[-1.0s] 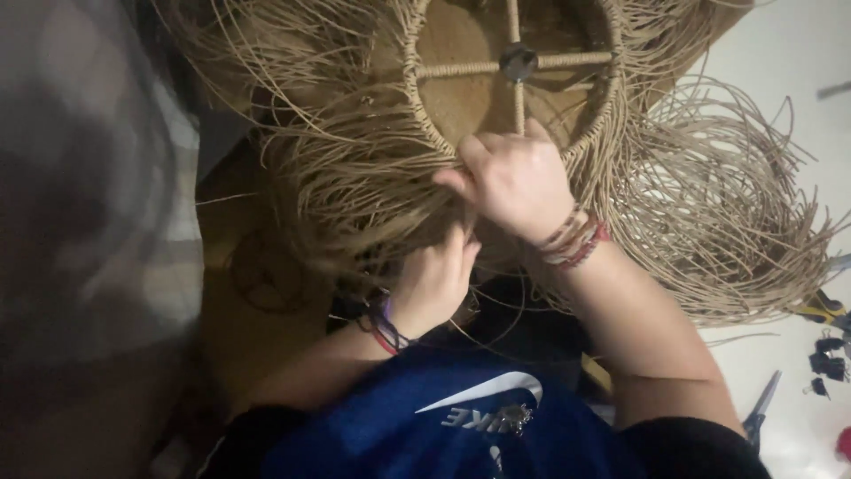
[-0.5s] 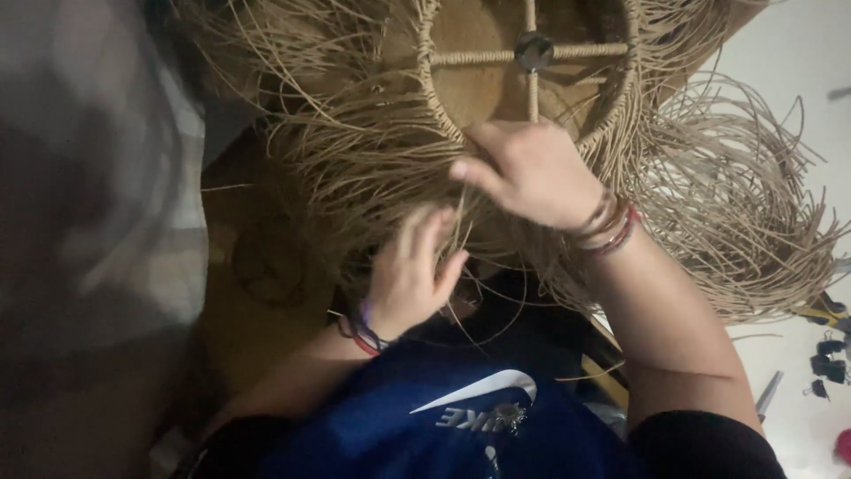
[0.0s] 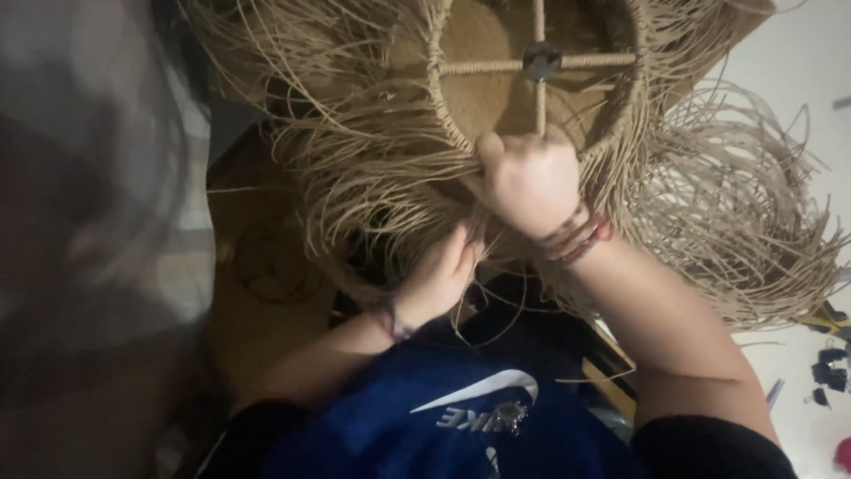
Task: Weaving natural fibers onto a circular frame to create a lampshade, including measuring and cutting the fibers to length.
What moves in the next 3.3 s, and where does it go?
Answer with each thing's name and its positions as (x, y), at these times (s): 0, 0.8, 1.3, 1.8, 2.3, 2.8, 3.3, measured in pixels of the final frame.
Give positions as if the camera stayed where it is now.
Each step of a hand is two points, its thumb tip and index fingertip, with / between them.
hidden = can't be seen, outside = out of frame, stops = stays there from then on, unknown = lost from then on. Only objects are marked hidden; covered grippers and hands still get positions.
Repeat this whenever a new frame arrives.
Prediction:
round lampshade frame with tan fibers: (539, 72) (543, 67) (541, 73) (524, 107) stops
left hand: (480, 247)/(476, 225) (454, 223)/(440, 201) (411, 177)/(381, 116) (377, 243)/(351, 205) (538, 428)/(563, 383) outside outside/(668, 411)
right hand: (470, 173)/(492, 164) (422, 142)/(458, 146) (421, 180)/(415, 140) (422, 288)/(416, 245) (556, 402)/(537, 325) outside outside

